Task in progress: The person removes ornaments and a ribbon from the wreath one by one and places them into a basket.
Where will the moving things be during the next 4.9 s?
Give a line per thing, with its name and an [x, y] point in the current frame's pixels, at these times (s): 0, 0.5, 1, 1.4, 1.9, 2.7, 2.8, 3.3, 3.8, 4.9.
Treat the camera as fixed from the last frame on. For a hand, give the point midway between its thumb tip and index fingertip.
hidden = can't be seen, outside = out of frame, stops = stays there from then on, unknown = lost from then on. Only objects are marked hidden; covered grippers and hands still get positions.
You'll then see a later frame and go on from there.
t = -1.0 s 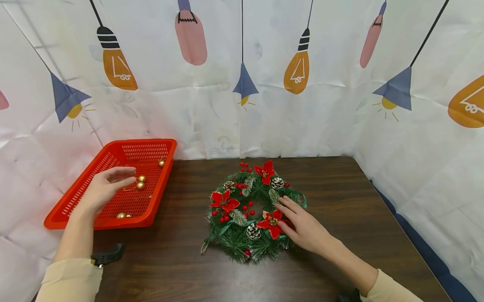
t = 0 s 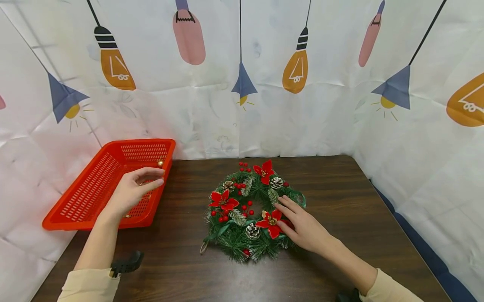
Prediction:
green ribbon: [225, 226] [225, 226] [225, 226] [225, 226] hidden hidden hidden [251, 221] [252, 220] [246, 220]
left hand: [153, 178] [181, 188] [214, 201] [239, 207] [250, 213] [247, 221] [247, 222] [244, 226] [244, 224] [234, 222]

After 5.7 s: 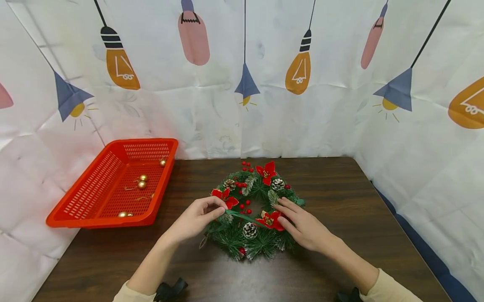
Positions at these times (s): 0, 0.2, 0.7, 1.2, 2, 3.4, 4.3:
green ribbon: [235, 214] [234, 215] [237, 222] [234, 221] [221, 204] [191, 189] [152, 173]
left hand: [218, 212] [217, 216] [217, 223] [213, 222] [199, 200] [162, 180] [108, 157]

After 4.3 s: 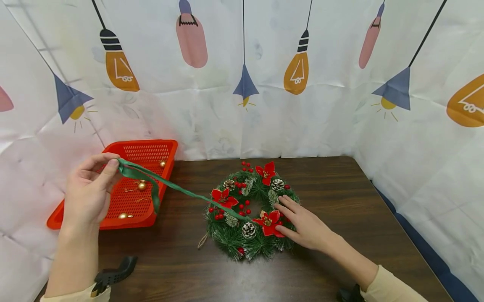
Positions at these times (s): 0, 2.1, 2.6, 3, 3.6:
green ribbon: [151, 174] hidden [103, 132] [112, 140] [134, 188]

